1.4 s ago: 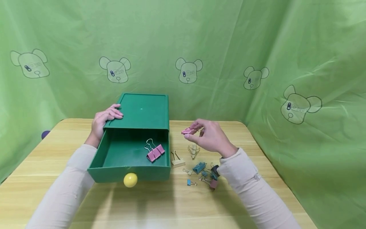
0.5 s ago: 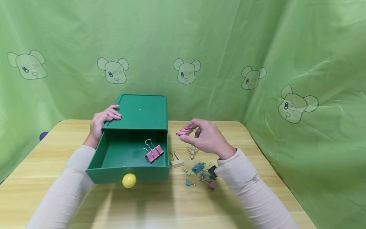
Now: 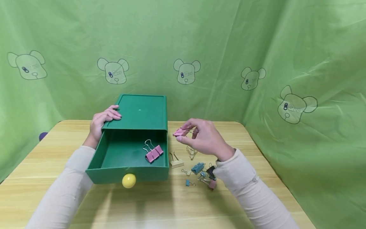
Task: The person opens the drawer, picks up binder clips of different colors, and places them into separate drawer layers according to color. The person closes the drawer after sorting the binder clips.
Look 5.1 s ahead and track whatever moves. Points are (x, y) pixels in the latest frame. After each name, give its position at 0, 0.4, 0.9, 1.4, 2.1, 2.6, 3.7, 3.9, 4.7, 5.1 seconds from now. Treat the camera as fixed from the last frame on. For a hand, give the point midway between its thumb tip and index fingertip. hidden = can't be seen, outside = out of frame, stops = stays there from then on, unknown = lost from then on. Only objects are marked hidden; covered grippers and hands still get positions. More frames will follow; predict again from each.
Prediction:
pink binder clip: (180, 132) (177, 133) (173, 136) (168, 137) (164, 139) (161, 140) (151, 142) (150, 142) (147, 144) (148, 145)
right hand: (189, 135) (186, 136) (182, 138) (178, 140) (173, 142) (170, 143) (162, 144) (161, 144) (159, 147) (159, 147)

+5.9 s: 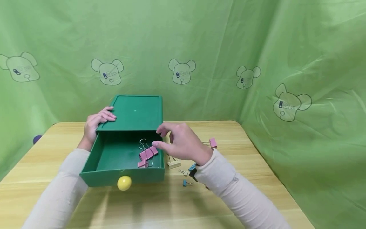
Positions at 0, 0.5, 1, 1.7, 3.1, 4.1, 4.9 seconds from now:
right hand: (165, 140) (176, 134) (188, 129) (200, 129) (214, 140) (218, 147) (219, 151)

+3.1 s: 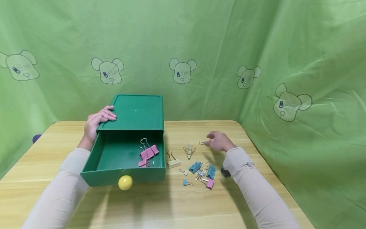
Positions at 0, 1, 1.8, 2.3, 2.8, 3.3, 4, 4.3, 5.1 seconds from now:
pink binder clip: hidden (213, 142) (213, 149) (212, 151) (212, 148) (211, 145) (209, 141) (207, 139) (203, 137)
right hand: (214, 139) (219, 146) (219, 150) (220, 153) (220, 150) (219, 146) (218, 143) (215, 141) (212, 139)

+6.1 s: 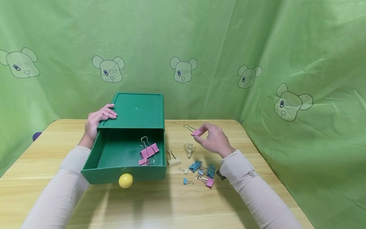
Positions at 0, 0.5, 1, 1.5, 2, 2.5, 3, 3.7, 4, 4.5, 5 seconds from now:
pink binder clip: (197, 133) (194, 131) (190, 130) (187, 129) (185, 128) (180, 126) (172, 129) (163, 135) (161, 135) (158, 137) (156, 139)
right hand: (205, 135) (203, 133) (200, 132) (197, 132) (194, 131) (190, 130) (182, 132) (173, 138) (171, 139) (169, 141) (167, 143)

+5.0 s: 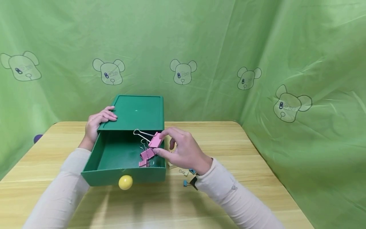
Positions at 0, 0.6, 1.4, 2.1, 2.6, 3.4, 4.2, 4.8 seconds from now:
pink binder clip: (156, 141) (155, 143) (158, 158) stops
right hand: (167, 144) (166, 146) (169, 145) (187, 144) (198, 150) (210, 171) (216, 184) (218, 184)

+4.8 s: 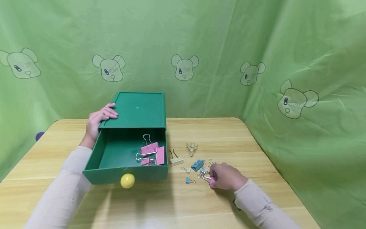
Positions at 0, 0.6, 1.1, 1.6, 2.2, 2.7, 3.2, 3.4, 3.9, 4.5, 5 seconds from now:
pink binder clip: (213, 182) (213, 180) (212, 178) (209, 172) (207, 166) (204, 159) (201, 156) (199, 154) (192, 149) (184, 143) (179, 141)
right hand: (220, 181) (220, 179) (218, 177) (215, 171) (213, 166) (210, 159) (208, 155) (206, 153) (199, 149) (192, 145) (187, 142)

